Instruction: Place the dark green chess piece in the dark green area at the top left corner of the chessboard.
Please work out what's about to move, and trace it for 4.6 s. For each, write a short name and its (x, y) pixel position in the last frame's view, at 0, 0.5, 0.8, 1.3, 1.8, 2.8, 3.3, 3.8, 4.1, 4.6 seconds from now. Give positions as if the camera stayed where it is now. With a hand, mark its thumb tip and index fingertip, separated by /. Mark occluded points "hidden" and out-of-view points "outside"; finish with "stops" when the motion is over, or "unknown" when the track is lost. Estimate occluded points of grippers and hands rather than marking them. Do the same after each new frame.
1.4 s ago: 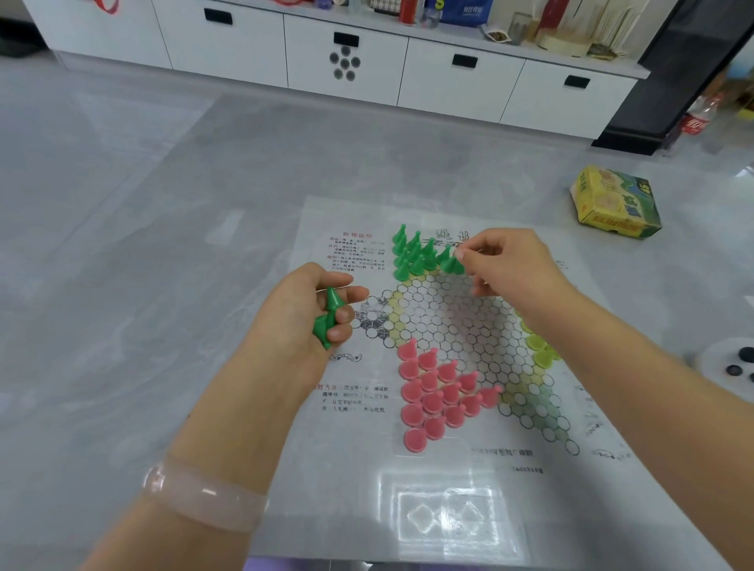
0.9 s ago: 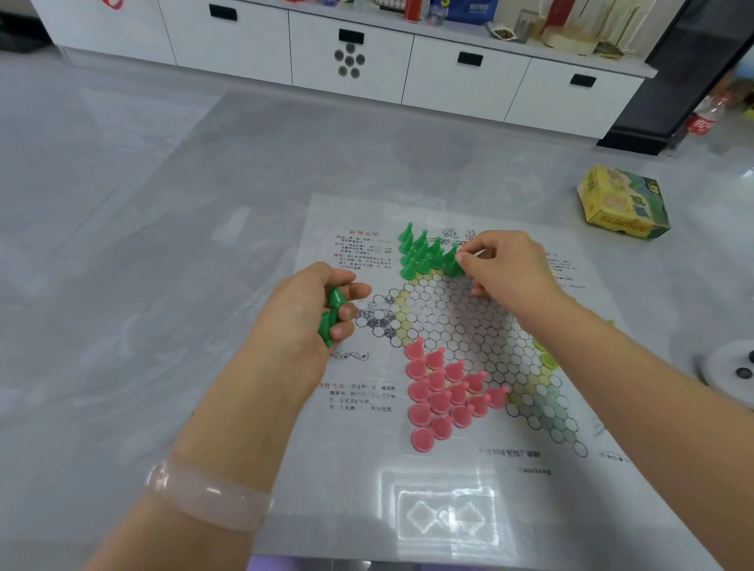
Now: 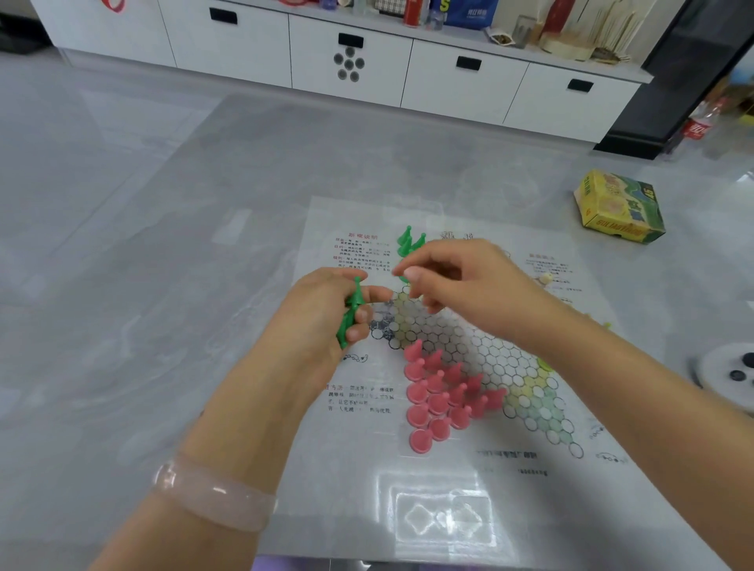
dark green chess piece: (355, 295) (383, 288) (397, 280) (438, 271) (438, 276) hidden hidden hidden hidden hidden
dark green chess piece: (348, 320) (347, 324) (347, 326) (332, 320) (346, 295) (377, 291) (427, 279) (424, 280) (423, 280) hidden
dark green chess piece: (343, 338) (341, 342) (340, 344) hidden hidden hidden hidden (369, 308) (369, 314) (372, 283)
left hand: (353, 290)/(367, 278) (382, 294)/(381, 274) (367, 295)/(370, 294) (343, 310)/(349, 289) (348, 285)/(363, 280) (362, 292)/(389, 214) (351, 298)/(363, 296) (367, 306)/(380, 285) (364, 313)/(371, 293) (360, 270)/(368, 285)
right hand: (402, 271)/(387, 275) (384, 278)/(375, 285) (401, 265)/(395, 271) (441, 249)/(437, 253) (441, 256)/(436, 260) (381, 271)/(373, 277) (431, 257)/(426, 260) (428, 255)/(423, 262) (423, 258)/(420, 261) (383, 271)/(374, 270)

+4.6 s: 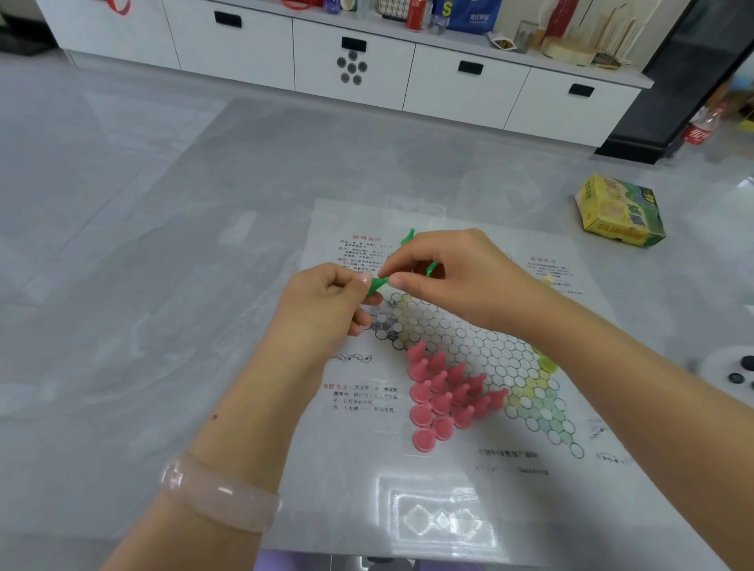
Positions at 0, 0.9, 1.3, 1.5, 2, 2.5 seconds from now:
dark green chess piece: (377, 285) (413, 287) stops
left hand: (365, 272)/(373, 286) (333, 299)/(318, 260) (342, 306)/(327, 267) (341, 305)/(327, 269) (348, 315)/(338, 269) (352, 317)/(342, 273)
right hand: (388, 273)/(379, 272) (411, 265)/(408, 267) (444, 237)/(432, 241) (631, 256)/(613, 261) (548, 272)/(541, 264) (472, 306)/(468, 304)

